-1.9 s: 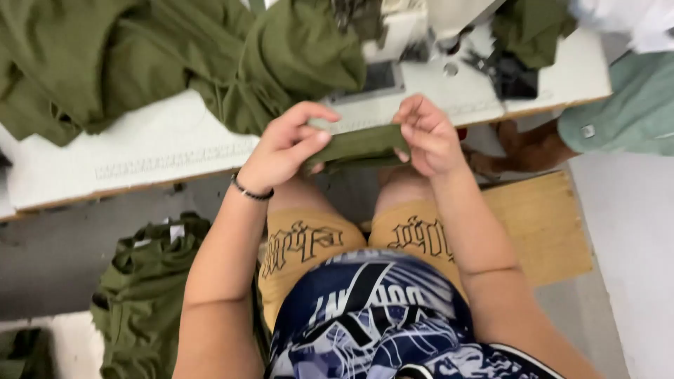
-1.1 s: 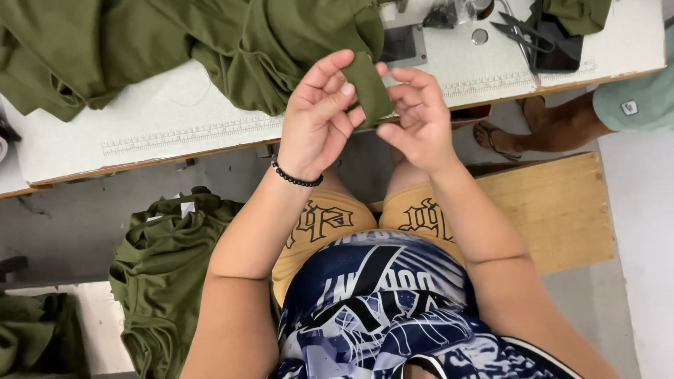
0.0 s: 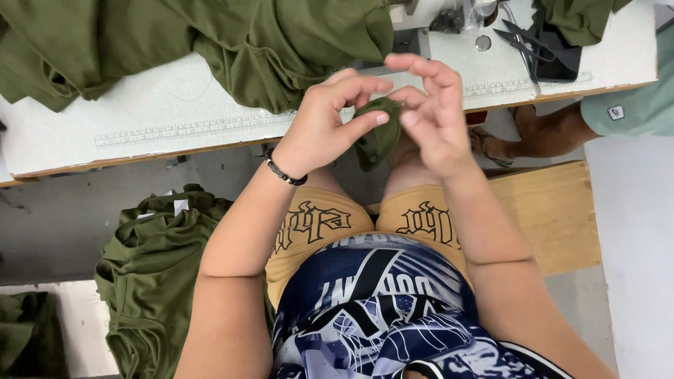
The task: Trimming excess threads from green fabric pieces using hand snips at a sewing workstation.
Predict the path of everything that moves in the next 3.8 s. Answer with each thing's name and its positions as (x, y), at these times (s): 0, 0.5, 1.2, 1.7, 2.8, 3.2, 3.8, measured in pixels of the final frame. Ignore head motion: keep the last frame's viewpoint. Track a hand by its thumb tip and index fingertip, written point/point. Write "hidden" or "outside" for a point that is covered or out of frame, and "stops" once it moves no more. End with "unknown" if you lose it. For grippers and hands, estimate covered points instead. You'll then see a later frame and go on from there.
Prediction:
small green fabric band: (377, 133) (357, 42) (347, 85) (357, 94) (358, 94) (358, 90) (365, 85)
olive green shirt: (190, 34) (190, 34) outside outside outside outside outside
left hand: (384, 116)/(390, 88) (354, 14)/(357, 4) (353, 63)/(356, 49) (358, 54)/(352, 65) (354, 61)/(356, 66) (363, 62)/(353, 50) (346, 43)/(335, 32)
right hand: (404, 111)/(414, 70) (362, 46)/(372, 56) (367, 60)/(368, 34) (367, 67)/(382, 38) (374, 75)/(383, 58) (372, 70)/(401, 50) (388, 50)/(371, 52)

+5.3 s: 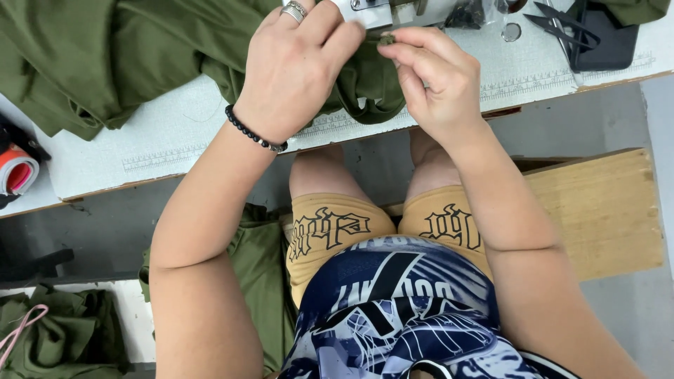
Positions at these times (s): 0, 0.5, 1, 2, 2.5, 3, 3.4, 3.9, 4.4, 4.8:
small green fabric band: (377, 95) (369, 55) (367, 41) (350, 40) hidden hidden hidden hidden hidden hidden
olive green shirt: (184, 44) (187, 28) (200, 26) (183, 34) (182, 35) (179, 30) (192, 29) (197, 26) (190, 27) (185, 30)
right hand: (405, 52)/(383, 49) (387, 28)/(392, 4) (381, 25)/(417, 5) (377, 41)/(378, 38) (379, 33)/(371, 15) (389, 22)/(380, 34) (372, 52)/(390, 47) (383, 28)/(372, 37) (367, 30)/(366, 50) (379, 30)/(383, 60)

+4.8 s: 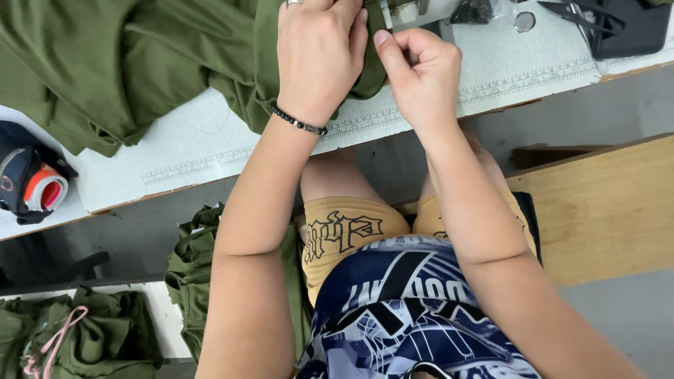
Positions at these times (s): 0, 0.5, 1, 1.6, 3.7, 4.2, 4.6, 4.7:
olive green shirt: (190, 53) (196, 55) (196, 57) (192, 53) (214, 73) (212, 81) (165, 82) (164, 80)
left hand: (357, 13)/(352, 19) (357, 28)/(362, 22) (360, 35)/(370, 24) (369, 33)/(377, 25) unknown
right hand: (381, 36)/(387, 66) (376, 42)/(376, 58) (386, 44)/(396, 46) (380, 42)/(381, 49) (396, 39)/(357, 24) (364, 45)/(358, 32) (354, 42)/(361, 14) (334, 50)/(357, 34)

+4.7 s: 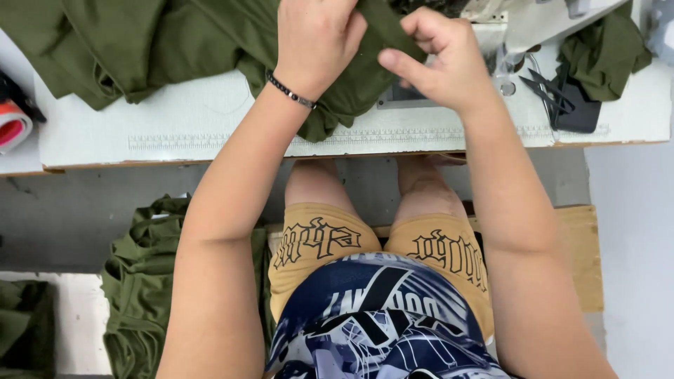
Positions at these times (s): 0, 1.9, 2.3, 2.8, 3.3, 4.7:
olive green shirt: (216, 37) (222, 13) (237, 8) (233, 23) (207, 19) (270, 11)
left hand: (341, 11)/(338, 16) (402, 91)/(387, 76) (403, 68)/(402, 65) (305, 123)/(304, 66) (323, 38)/(336, 22) (367, 75)/(357, 63)
right hand: (381, 55)/(400, 48) (419, 37)/(406, 23) (408, 104)/(428, 58) (399, 141)/(416, 135) (382, 140)/(399, 150) (401, 154)/(424, 181)

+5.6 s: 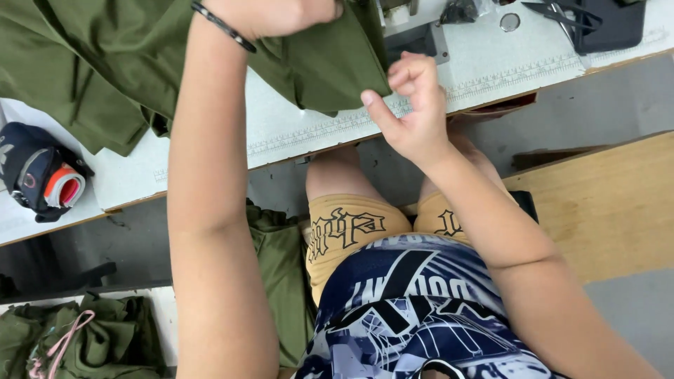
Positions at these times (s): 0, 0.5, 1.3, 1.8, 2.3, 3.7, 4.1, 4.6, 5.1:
olive green shirt: (163, 55) (149, 51) (198, 54) (201, 67) (200, 62) (209, 56) (208, 60) (196, 83) (201, 80)
right hand: (370, 94)/(398, 82) (362, 90)/(386, 64) (384, 91)/(389, 66) (391, 52)/(408, 43) (377, 40)/(405, 22) (378, 49)/(399, 30) (376, 43)/(402, 43) (403, 49)/(421, 51) (571, 11)/outside

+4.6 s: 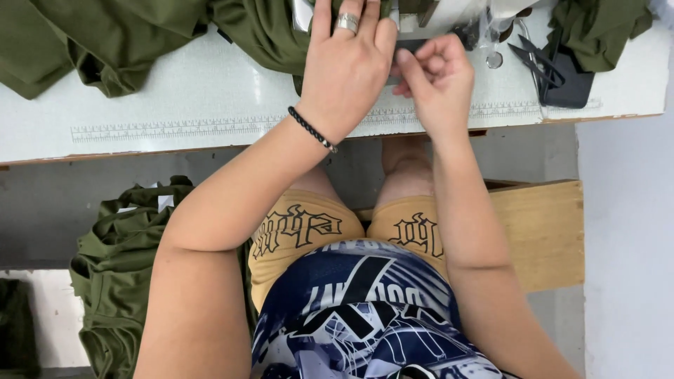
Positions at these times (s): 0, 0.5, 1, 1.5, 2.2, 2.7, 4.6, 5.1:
olive green shirt: (168, 26) (172, 25) (144, 37) (143, 20) (148, 14) (149, 24) (279, 209) hidden
black thread snips: (538, 63) (538, 58) (539, 36) (516, 60) (487, 91) (487, 91) hidden hidden
left hand: (378, 32)/(375, 41) (300, 16)/(322, 18) (321, 13)/(329, 10) (328, 48)/(323, 41) (312, 69)/(310, 44) (324, 53)/(314, 63) (426, 278)/(422, 218) (337, 200)/(328, 185)
right hand: (406, 54)/(423, 60) (543, 60)/(552, 49) (533, 33)/(530, 22) unknown

